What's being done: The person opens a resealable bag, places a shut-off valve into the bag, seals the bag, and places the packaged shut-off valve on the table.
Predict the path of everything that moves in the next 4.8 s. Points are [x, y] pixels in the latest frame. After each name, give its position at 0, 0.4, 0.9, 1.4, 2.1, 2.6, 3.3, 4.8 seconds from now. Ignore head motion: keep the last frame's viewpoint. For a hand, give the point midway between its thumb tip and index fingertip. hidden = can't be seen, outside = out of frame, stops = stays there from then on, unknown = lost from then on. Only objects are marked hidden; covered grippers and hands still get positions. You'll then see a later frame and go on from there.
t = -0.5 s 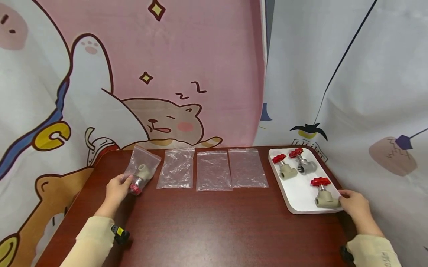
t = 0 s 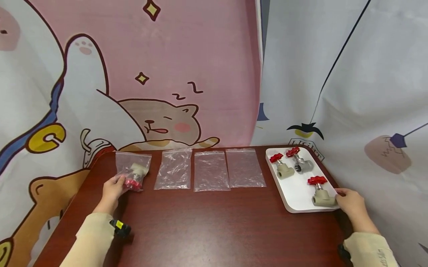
clear zip bag containing a red-handled valve: [133, 172] [131, 173] [131, 173] [124, 174] [127, 176] stops
left hand: [127, 177] [122, 177] [116, 172] [149, 161] [163, 172] [163, 177] [165, 174] [167, 160]

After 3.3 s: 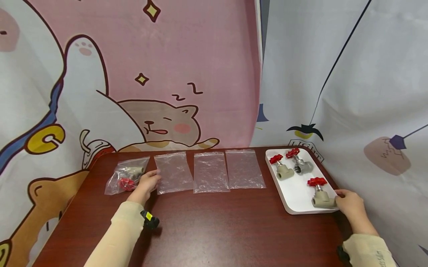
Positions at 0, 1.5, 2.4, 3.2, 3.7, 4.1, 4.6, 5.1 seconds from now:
clear resealable bag: [174, 173] [173, 173] [183, 183] [193, 187] [196, 189] [198, 192] [196, 199] [193, 203]
left hand: [164, 175] [166, 161] [180, 170] [191, 177] [195, 179] [195, 179] [204, 184] [208, 186]
right hand: [345, 194] [345, 194] [321, 178] [239, 180] [227, 180] [225, 186] [222, 190] [219, 194]

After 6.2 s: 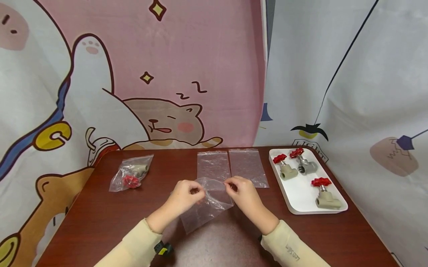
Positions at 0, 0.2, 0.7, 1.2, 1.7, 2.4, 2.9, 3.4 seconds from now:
clear resealable bag: [201, 204] [202, 204] [204, 205] [201, 209] [199, 205] [194, 196] stops
left hand: [209, 195] [211, 194] [207, 177] [208, 179] [212, 180] [215, 184] [207, 179] [204, 178]
right hand: [229, 185] [229, 186] [227, 186] [227, 186] [220, 188] [213, 195] [223, 188] [257, 174]

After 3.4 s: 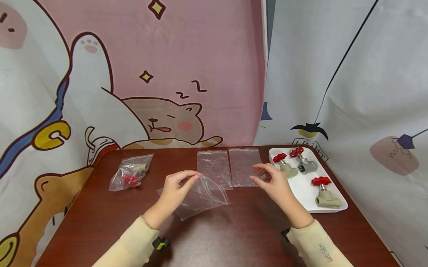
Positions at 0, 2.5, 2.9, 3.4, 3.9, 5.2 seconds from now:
beige shut-off valve with red handwheel: [286, 167] [285, 171] [286, 172] [287, 168] [288, 162] [250, 171]
right hand: [257, 173] [290, 169] [290, 171] [292, 167] [293, 159] [257, 170]

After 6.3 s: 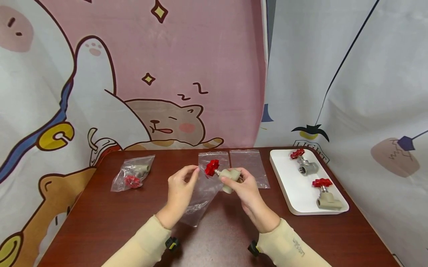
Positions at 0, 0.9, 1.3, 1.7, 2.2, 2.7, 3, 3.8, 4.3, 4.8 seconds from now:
clear resealable bag: [199, 196] [199, 197] [196, 201] [193, 203] [191, 203] [190, 201] [190, 199] [198, 196] [202, 194] [204, 197]
beige shut-off valve with red handwheel: [224, 175] [219, 178] [221, 184] [220, 188] [216, 189] [209, 194] [207, 197] [206, 195] [204, 200] [206, 204]
left hand: [204, 170] [203, 170] [204, 173] [209, 178] [212, 179] [213, 179] [210, 178] [203, 176] [201, 175] [204, 177]
right hand: [229, 175] [223, 183] [224, 187] [225, 189] [221, 188] [213, 193] [212, 196] [219, 200] [227, 191] [227, 194]

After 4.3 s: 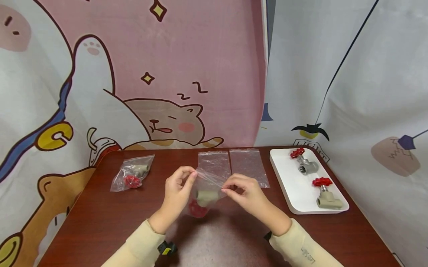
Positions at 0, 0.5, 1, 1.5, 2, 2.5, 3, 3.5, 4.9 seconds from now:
left hand: [201, 174] [203, 177] [210, 178] [212, 179] [212, 180] [211, 179] [211, 180] [210, 180] [207, 179]
right hand: [227, 191] [227, 194] [217, 182] [215, 182] [217, 183] [221, 184] [224, 186] [229, 187] [235, 190]

